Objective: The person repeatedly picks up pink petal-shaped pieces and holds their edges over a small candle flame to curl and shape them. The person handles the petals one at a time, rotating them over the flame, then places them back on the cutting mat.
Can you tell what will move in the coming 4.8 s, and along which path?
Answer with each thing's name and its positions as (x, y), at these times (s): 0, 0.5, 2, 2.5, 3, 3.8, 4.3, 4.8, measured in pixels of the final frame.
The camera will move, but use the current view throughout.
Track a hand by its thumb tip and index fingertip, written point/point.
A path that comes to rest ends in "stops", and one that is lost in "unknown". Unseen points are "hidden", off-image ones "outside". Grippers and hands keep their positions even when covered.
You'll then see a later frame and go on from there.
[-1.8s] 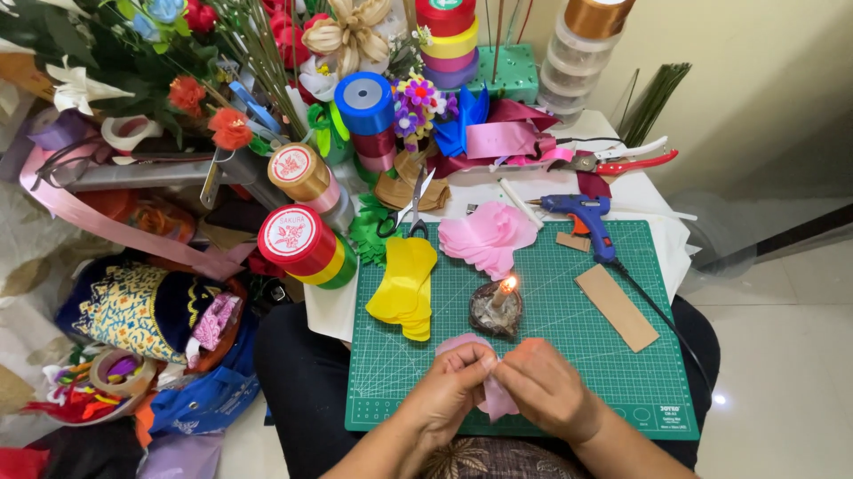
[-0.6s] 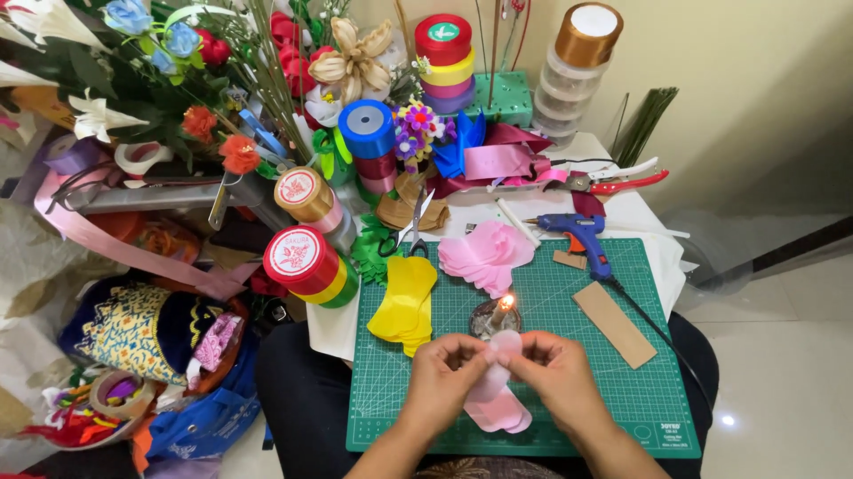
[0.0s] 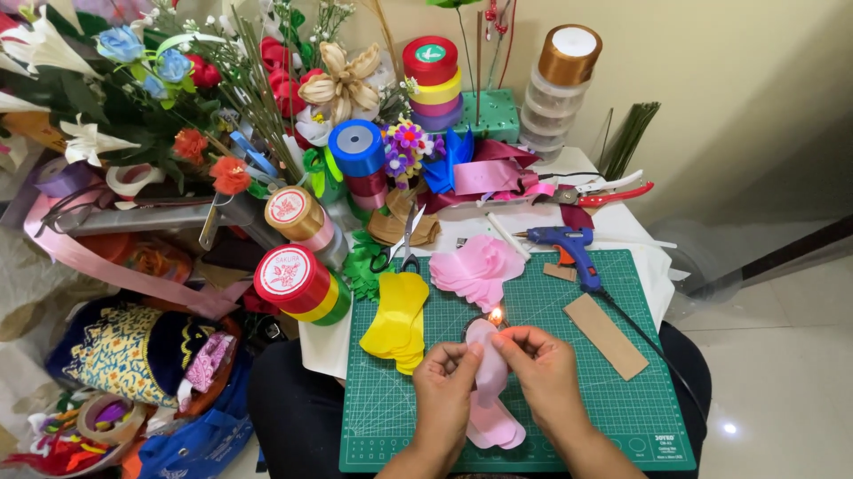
pink fabric petal: (485, 359) (490, 355) (507, 351) (494, 357) (483, 374) (480, 410) (473, 401) (439, 297)
left hand: (478, 347)/(476, 354) (480, 344)/(482, 352) (498, 336)/(499, 340) (486, 345)/(486, 348) (474, 358)/(474, 359) (482, 378)/(481, 387) (479, 385)/(479, 365) (443, 298)/(445, 292)
right hand: (496, 339)/(493, 339) (501, 336)/(500, 337) (520, 335)/(519, 335) (505, 341)/(506, 340) (493, 361)/(491, 351) (486, 394)/(487, 396) (490, 385)/(494, 354) (487, 410)/(499, 391)

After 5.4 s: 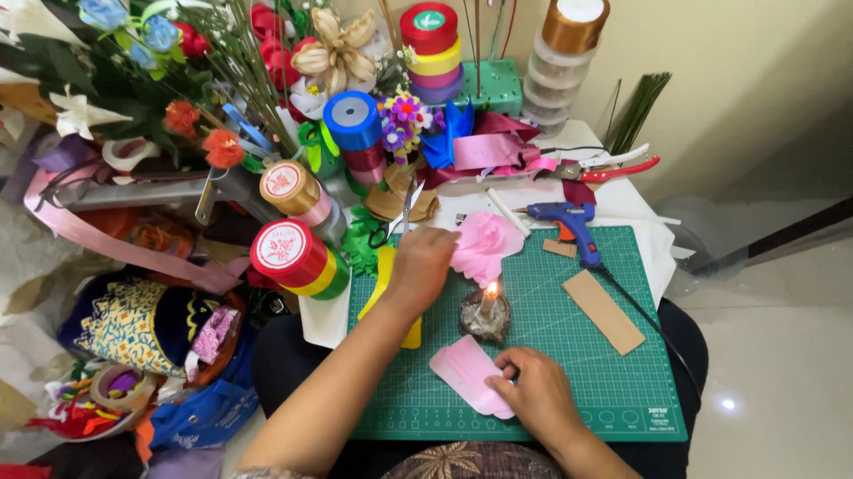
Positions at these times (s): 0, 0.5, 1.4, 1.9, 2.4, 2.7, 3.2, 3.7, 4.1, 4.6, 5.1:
pink fabric petal: (473, 375) (477, 370) (482, 366) (465, 357) (484, 354) (486, 338) (488, 328) (492, 329) (499, 333) (507, 334) (514, 330)
left hand: (450, 247)/(460, 235) (473, 405)/(478, 389) (480, 385)/(476, 380) (465, 363)/(467, 360) (490, 363)/(486, 321) (471, 331)/(469, 331) (471, 320)/(469, 328) (476, 322)/(475, 326) (485, 324)/(482, 329) (494, 324)/(492, 330) (499, 317)/(498, 321)
right hand: (490, 382)/(497, 372) (491, 376)/(500, 370) (506, 362)/(513, 369) (471, 397)/(487, 396) (490, 344)/(489, 341) (494, 325)/(493, 326) (493, 313)/(493, 317) (500, 315)/(499, 318) (508, 319)/(506, 320) (517, 322)/(515, 322) (524, 319)/(523, 321)

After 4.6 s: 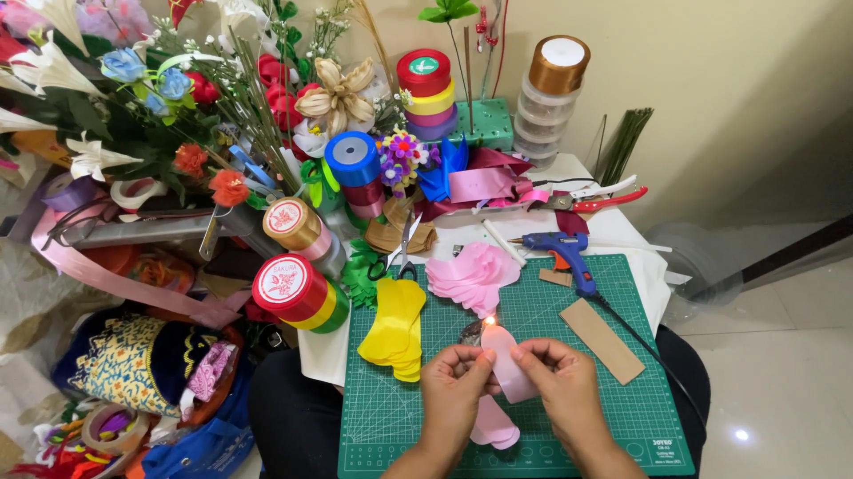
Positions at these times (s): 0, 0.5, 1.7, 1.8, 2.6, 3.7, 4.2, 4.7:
pink fabric petal: (507, 363) (512, 359) (506, 361) (505, 362) (489, 376) (480, 426) (480, 407) (479, 409)
left hand: (493, 353)/(490, 359) (498, 346)/(497, 351) (493, 344)/(491, 353) (491, 346)/(490, 354) (474, 361)/(473, 369) (482, 387)/(476, 402) (490, 423)/(480, 376) (481, 400)/(470, 368)
right hand: (515, 351)/(514, 351) (522, 348)/(521, 349) (516, 352)/(515, 353) (516, 352)/(515, 353) (500, 362)/(497, 351) (484, 405)/(483, 406) (496, 397)/(502, 367) (510, 410)/(515, 364)

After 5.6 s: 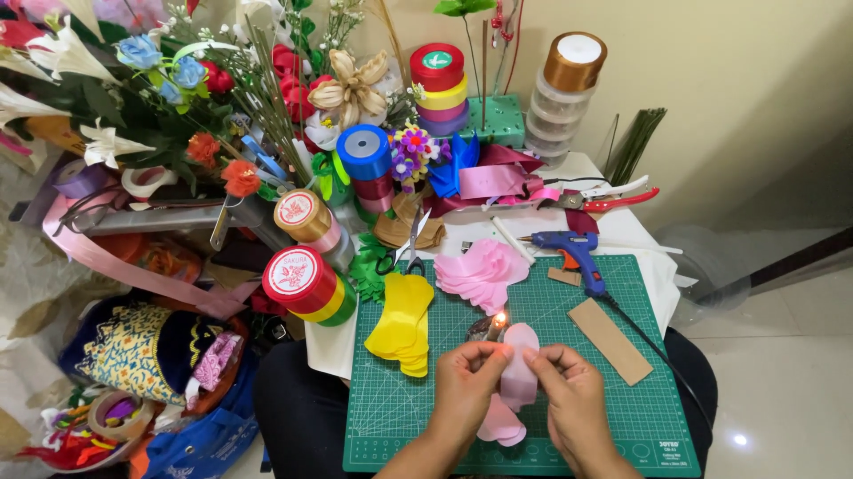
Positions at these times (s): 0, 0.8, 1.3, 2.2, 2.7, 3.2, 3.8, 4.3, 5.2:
pink fabric petal: (518, 365) (511, 357) (507, 359) (499, 357) (493, 350) (505, 357) (513, 356) (497, 359) (485, 398)
left hand: (509, 350)/(513, 355) (505, 340)/(506, 348) (500, 344)/(501, 351) (488, 349)/(490, 354) (482, 349)/(483, 353) (495, 354)/(494, 360) (503, 351)/(503, 354) (483, 353)/(482, 350) (483, 367)/(487, 375)
right hand: (530, 354)/(532, 362) (523, 347)/(525, 357) (518, 350)/(519, 357) (507, 344)/(508, 349) (500, 333)/(501, 339) (513, 344)/(514, 347) (524, 344)/(525, 348) (508, 349)/(510, 353) (489, 378)/(491, 382)

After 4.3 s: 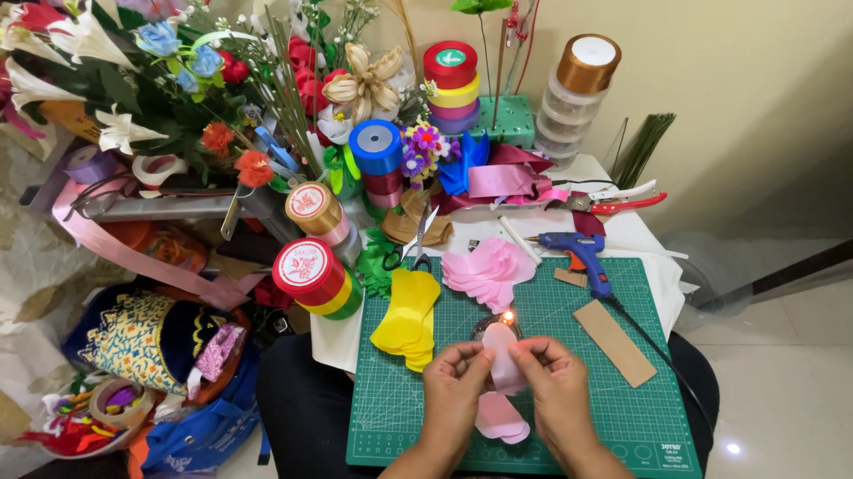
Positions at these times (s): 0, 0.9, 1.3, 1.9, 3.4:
pink fabric petal: (503, 358) (491, 396) (490, 420) (472, 397) hidden
pink fabric petal: (497, 415) (497, 415) (497, 415) (497, 415) (486, 395)
left hand: (489, 352)/(488, 349) (489, 366)/(493, 374) (496, 396)/(494, 405) (463, 402)/(465, 400) (486, 417)/(486, 410)
right hand: (514, 349)/(515, 353) (496, 376)/(498, 380) (493, 421)/(492, 405) (507, 389)/(513, 365) (520, 399)/(523, 401)

